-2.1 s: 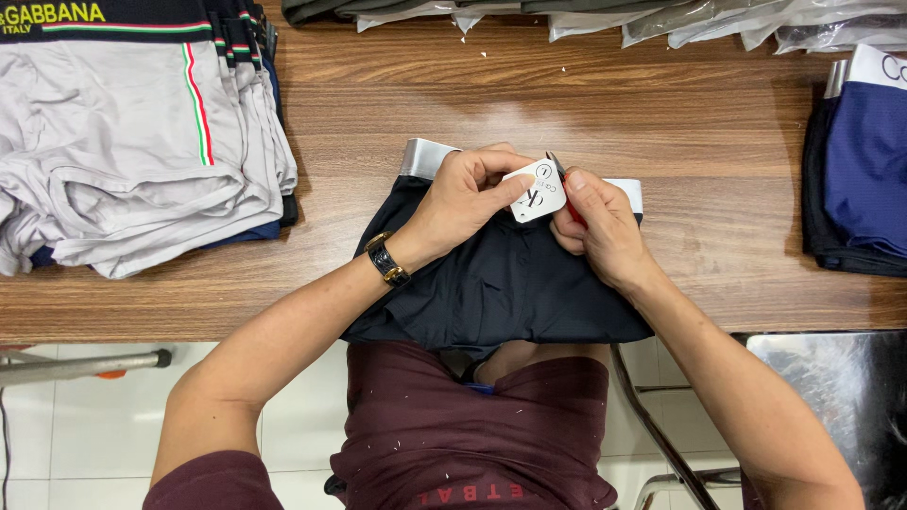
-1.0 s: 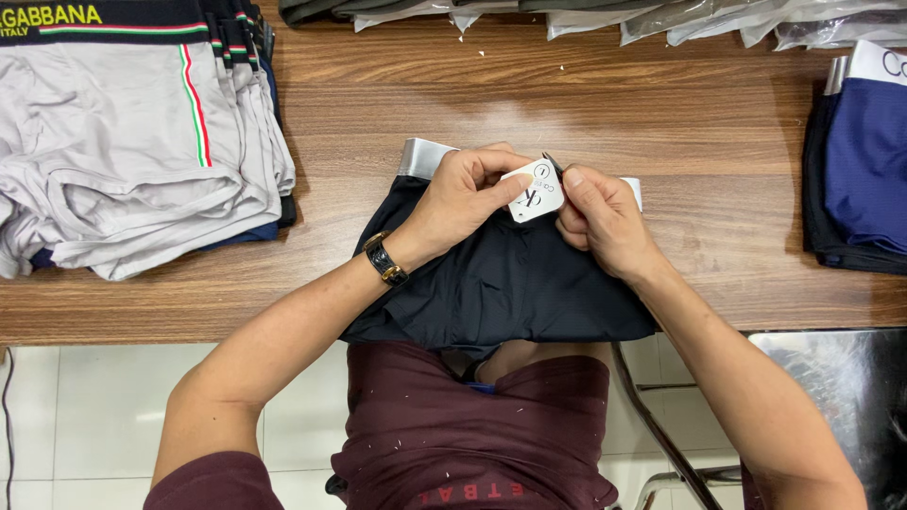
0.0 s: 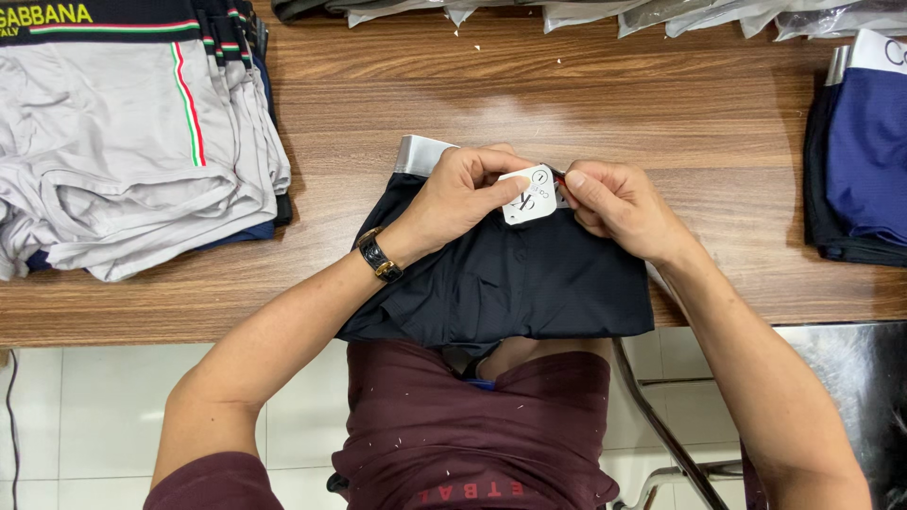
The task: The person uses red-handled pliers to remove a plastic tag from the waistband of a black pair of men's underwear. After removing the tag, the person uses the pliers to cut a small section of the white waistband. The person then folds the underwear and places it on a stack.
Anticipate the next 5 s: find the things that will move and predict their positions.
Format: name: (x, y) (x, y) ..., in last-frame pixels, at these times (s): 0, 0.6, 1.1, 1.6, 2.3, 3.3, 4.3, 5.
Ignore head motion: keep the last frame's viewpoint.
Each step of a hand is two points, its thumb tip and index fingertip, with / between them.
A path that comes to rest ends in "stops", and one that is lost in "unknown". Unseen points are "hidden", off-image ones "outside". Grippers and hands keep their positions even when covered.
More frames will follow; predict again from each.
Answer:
red-handled snips: (570, 184) (567, 182) (566, 188) (563, 189) (566, 187) (599, 186) (589, 181) (596, 152)
white square hang tag: (527, 194) (529, 200) (530, 206) (523, 206) (520, 204) (553, 198) (546, 188) (561, 184)
black boxer briefs with silver-white waistband: (503, 261) (503, 261) (504, 265) (501, 263) (499, 256) (526, 274) (517, 255) (492, 239)
left hand: (526, 182)/(542, 176) (525, 188)/(544, 183) (531, 195)/(544, 186) (531, 194)/(542, 187) (527, 196)/(535, 195) (550, 190)/(565, 182) (551, 182)/(565, 175) (562, 185)/(568, 179)
right hand: (574, 176)/(575, 210) (569, 177)/(571, 212) (570, 183)/(573, 218) (568, 186)/(571, 219) (564, 184)/(562, 211) (613, 187)/(596, 201) (598, 176)/(583, 208) (596, 133)/(585, 156)

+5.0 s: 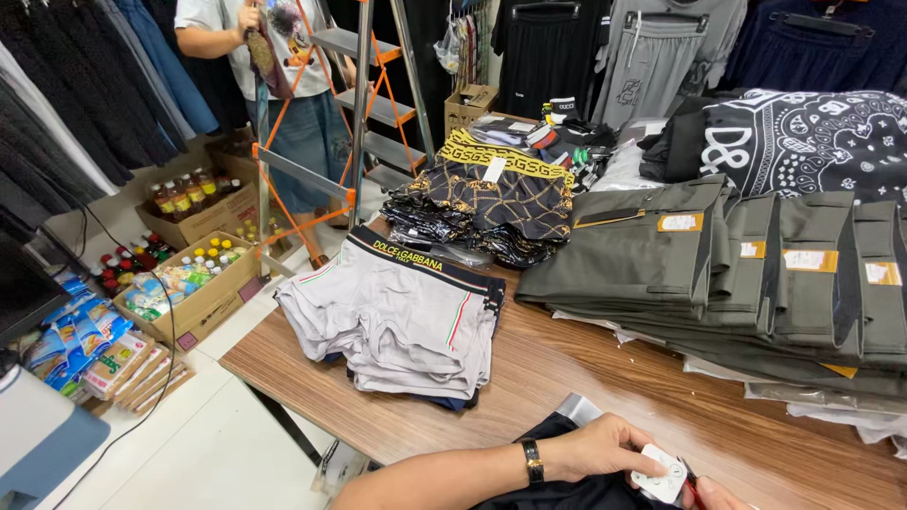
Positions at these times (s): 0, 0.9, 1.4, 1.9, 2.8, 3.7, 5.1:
white square hang tag: (659, 473) (663, 472) (658, 468) (652, 467) (645, 472) stops
black boxer briefs with silver-white waistband: (588, 489) (585, 492) (581, 491) (578, 491) outside stops
right hand: (695, 467)/(682, 483) (699, 465)/(689, 483) (700, 470)/(697, 494) (701, 481)/(686, 491) (691, 492)/outside (683, 485)/(666, 508) (689, 496)/outside

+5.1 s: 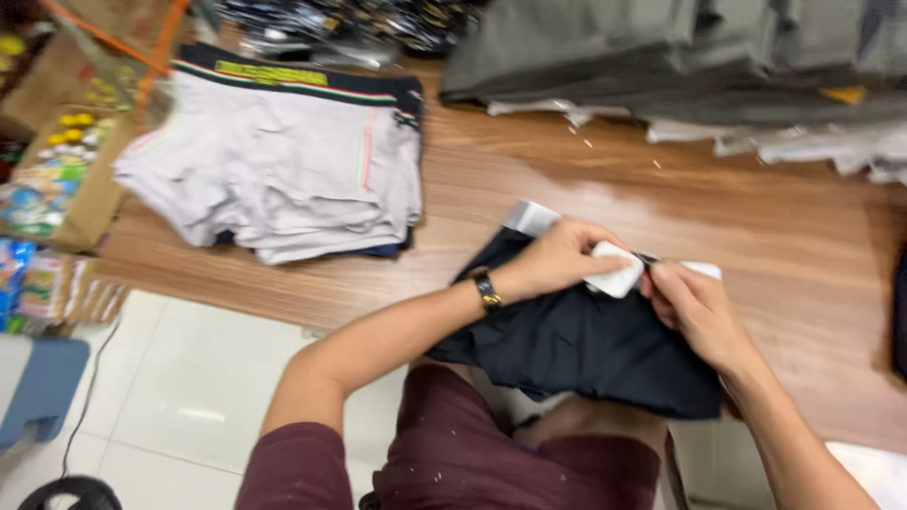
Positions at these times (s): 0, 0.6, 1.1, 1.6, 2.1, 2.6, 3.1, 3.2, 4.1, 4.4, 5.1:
red-handled snips: (655, 266) (644, 272) (643, 274) (641, 276) (640, 277) (663, 270) (643, 270) stops
left hand: (626, 267)/(631, 263) (617, 266)/(621, 265) (616, 267)/(620, 266) (615, 270)/(617, 270) (614, 271)/(617, 273) (605, 272)/(615, 241) (601, 262)/(610, 257) (601, 259)/(611, 255) (611, 263)/(618, 262) stops
right hand: (661, 276)/(649, 302) (649, 272)/(639, 300) (648, 272)/(638, 301) (645, 275)/(639, 303) (646, 274)/(641, 303) (623, 280)/(643, 283) (636, 272)/(624, 283) (655, 266)/(629, 286) (642, 271)/(626, 291) (643, 271)/(623, 290) (643, 272)/(635, 299)

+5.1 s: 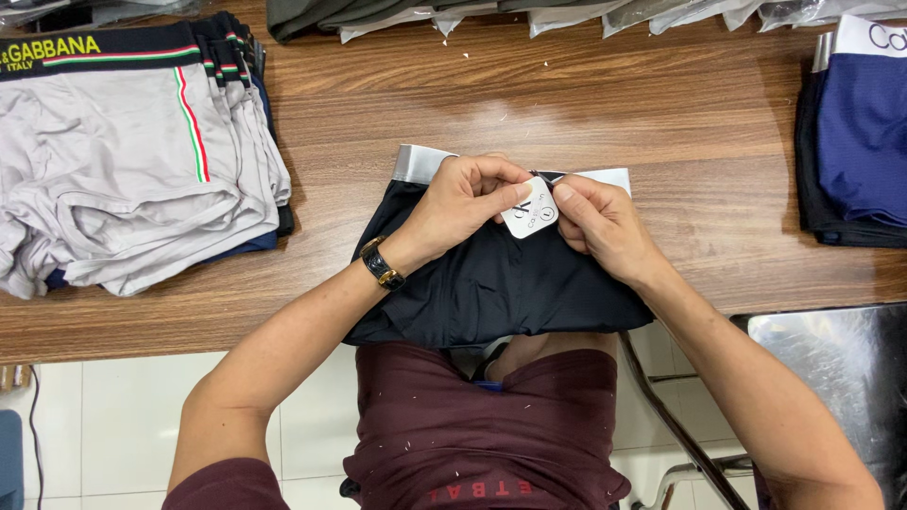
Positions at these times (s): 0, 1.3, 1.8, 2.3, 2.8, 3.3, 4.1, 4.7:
red-handled snips: (560, 190) (563, 196) (563, 198) (564, 197) (564, 199) (567, 206) stops
white square hang tag: (529, 207) (528, 216) (527, 218) (528, 217) (528, 219) (527, 226) stops
left hand: (526, 191)/(536, 186) (529, 198)/(537, 198) (528, 199)/(535, 197) (528, 199)/(537, 198) (528, 203)/(536, 199) (530, 210)/(535, 208) stops
right hand: (564, 188)/(562, 220) (564, 192)/(559, 224) (563, 196)/(563, 228) (564, 194)/(564, 227) (564, 197)/(570, 229) (564, 205)/(575, 231) stops

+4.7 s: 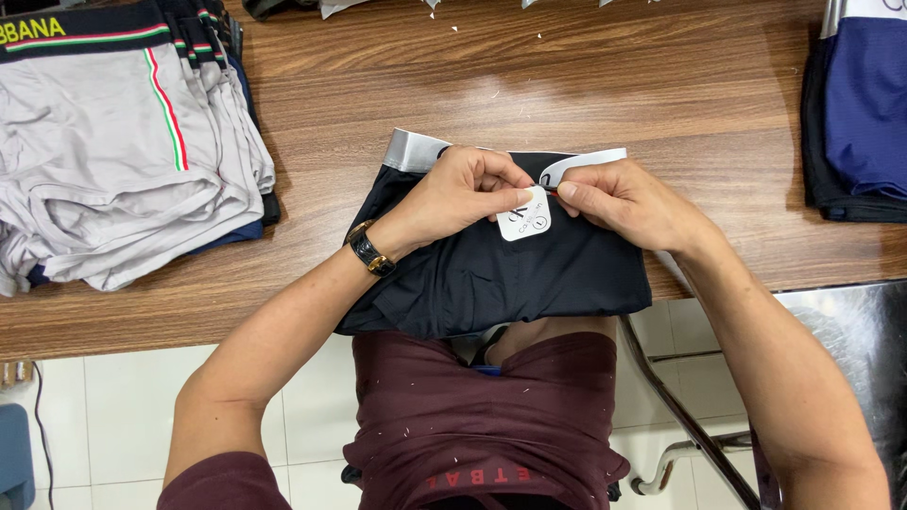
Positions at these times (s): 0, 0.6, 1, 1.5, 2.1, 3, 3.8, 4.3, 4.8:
red-handled snips: (565, 190) (566, 196) (565, 196) (565, 196) (565, 195) (575, 201) (590, 159) (591, 161) (584, 170)
white square hang tag: (523, 213) (522, 217) (523, 217) (522, 217) (524, 216) (523, 223) (530, 195) (529, 193) (517, 201)
left hand: (527, 196)/(533, 194) (526, 201)/(533, 200) (527, 201)/(534, 199) (528, 200)/(534, 197) (527, 200)/(533, 197) (529, 207)/(533, 204) (498, 140)/(510, 164) (513, 195)/(512, 177) (511, 186)/(519, 177)
right hand: (563, 188)/(578, 220) (563, 195)/(583, 223) (562, 194)/(582, 222) (562, 196)/(578, 219) (562, 192)/(589, 222) (565, 207)/(569, 200) (547, 193)/(573, 183) (548, 190)/(575, 184) (545, 195)/(579, 196)

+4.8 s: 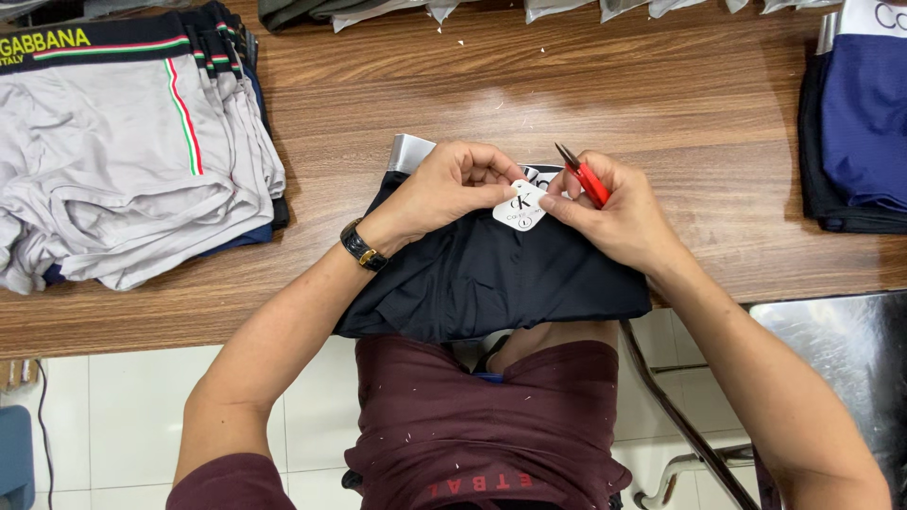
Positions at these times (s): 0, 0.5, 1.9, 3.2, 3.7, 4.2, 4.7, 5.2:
red-handled snips: (585, 176) (603, 163) (564, 176) (561, 177) (562, 181) (562, 188) (560, 193) (562, 199)
left hand: (514, 191)/(522, 182) (505, 180)/(515, 168) (519, 175)/(531, 164) (525, 181)/(534, 171) (525, 184)/(534, 175) (526, 190)/(535, 182) (529, 197)/(537, 188) (528, 201)/(534, 194)
right hand: (547, 199)/(580, 200) (612, 141)/(586, 178) (567, 173)/(558, 210) (564, 174)/(561, 214) (566, 177)/(566, 215) (564, 183)/(568, 221) (561, 188)/(577, 226) (560, 194)/(580, 230)

